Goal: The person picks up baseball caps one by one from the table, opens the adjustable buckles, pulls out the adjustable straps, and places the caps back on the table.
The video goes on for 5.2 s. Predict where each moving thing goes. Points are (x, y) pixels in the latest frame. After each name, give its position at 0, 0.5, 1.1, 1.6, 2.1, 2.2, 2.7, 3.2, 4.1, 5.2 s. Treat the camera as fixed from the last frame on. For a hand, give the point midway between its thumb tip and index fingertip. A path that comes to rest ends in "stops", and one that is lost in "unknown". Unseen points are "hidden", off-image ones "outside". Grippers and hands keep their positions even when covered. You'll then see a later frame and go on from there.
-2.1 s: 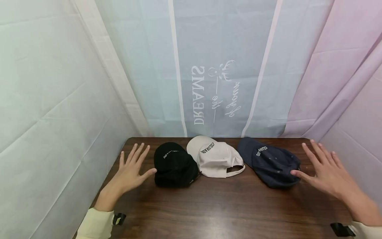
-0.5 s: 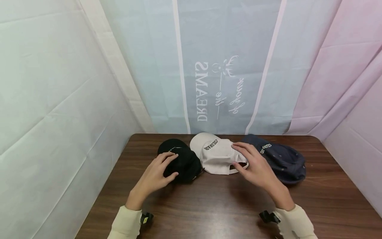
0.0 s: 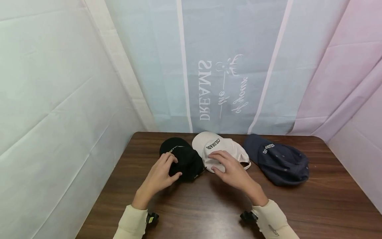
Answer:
black baseball cap: (182, 160) (182, 161) (185, 167) (187, 170) (191, 166) (192, 164) (202, 162) (212, 175) (221, 182) (224, 183)
left hand: (181, 169) (180, 167) (179, 159) (178, 155) (178, 150) (178, 149) (204, 168) (200, 160) (218, 156) (229, 155)
right hand: (213, 164) (205, 171) (208, 168) (212, 164) (216, 160) (217, 159) (221, 156) (228, 154) (234, 154) (234, 154)

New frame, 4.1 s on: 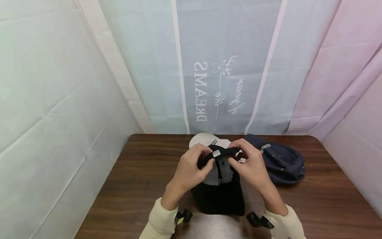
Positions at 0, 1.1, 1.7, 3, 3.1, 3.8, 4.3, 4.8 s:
left hand: (215, 157) (226, 155) (221, 154) (217, 155) (217, 155) (212, 151) (221, 156) (218, 157)
right hand: (231, 154) (231, 154) (224, 158) (226, 165) (225, 165) (225, 161) (226, 157) (226, 157)

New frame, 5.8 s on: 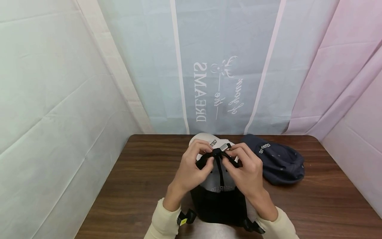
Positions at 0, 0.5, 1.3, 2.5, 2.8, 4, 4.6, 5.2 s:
black baseball cap: (218, 188) (218, 191) (218, 191) (221, 191) (221, 191) (209, 195) (198, 189) (189, 180)
left hand: (215, 156) (218, 157) (218, 159) (213, 161) (212, 160) (195, 156) (183, 152) (172, 152)
right hand: (229, 157) (225, 158) (226, 159) (234, 158) (233, 157) (226, 170) (225, 181) (218, 176)

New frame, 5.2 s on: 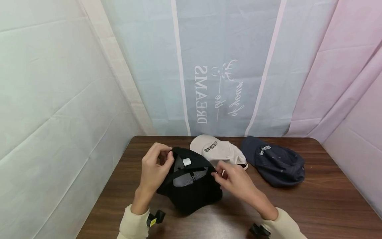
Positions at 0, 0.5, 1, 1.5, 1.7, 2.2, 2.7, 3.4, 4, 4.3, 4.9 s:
black baseball cap: (190, 181) (184, 164) (183, 163) (184, 173) (184, 174) (183, 167) (182, 162) (178, 156) stops
left hand: (173, 152) (167, 158) (170, 167) (168, 154) (173, 158) (175, 159) (173, 158) (175, 156) (192, 157) (202, 157) (215, 165)
right hand: (218, 177) (214, 169) (210, 169) (212, 172) (213, 172) (206, 168) (203, 172) (206, 176) (224, 165) (234, 159) (246, 164)

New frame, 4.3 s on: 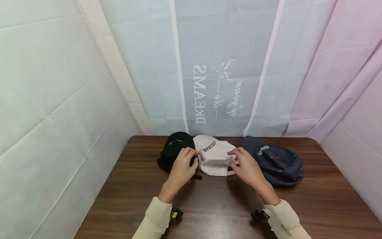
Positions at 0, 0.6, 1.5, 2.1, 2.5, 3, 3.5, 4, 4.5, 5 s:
white Colorado baseball cap: (215, 155) (215, 155) (217, 158) (218, 158) (217, 155) (217, 153) (220, 154) (225, 189) (224, 194) (223, 200)
left hand: (201, 157) (213, 165) (220, 171) (224, 172) (218, 166) (213, 160) (206, 156) (205, 156) (213, 159) (226, 165)
right hand: (233, 159) (244, 164) (245, 165) (244, 160) (237, 156) (230, 159) (243, 153) (252, 153) (238, 157) (230, 160)

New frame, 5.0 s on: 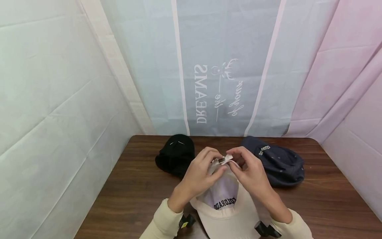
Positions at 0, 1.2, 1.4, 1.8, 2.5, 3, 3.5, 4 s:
white Colorado baseball cap: (224, 199) (225, 201) (225, 202) (226, 204) (227, 204) (228, 206) stops
left hand: (227, 164) (226, 165) (224, 164) (223, 164) (221, 158) (226, 164) (225, 164) (219, 166)
right hand: (232, 160) (228, 167) (227, 167) (227, 167) (237, 168) (232, 166) (232, 167) (236, 166)

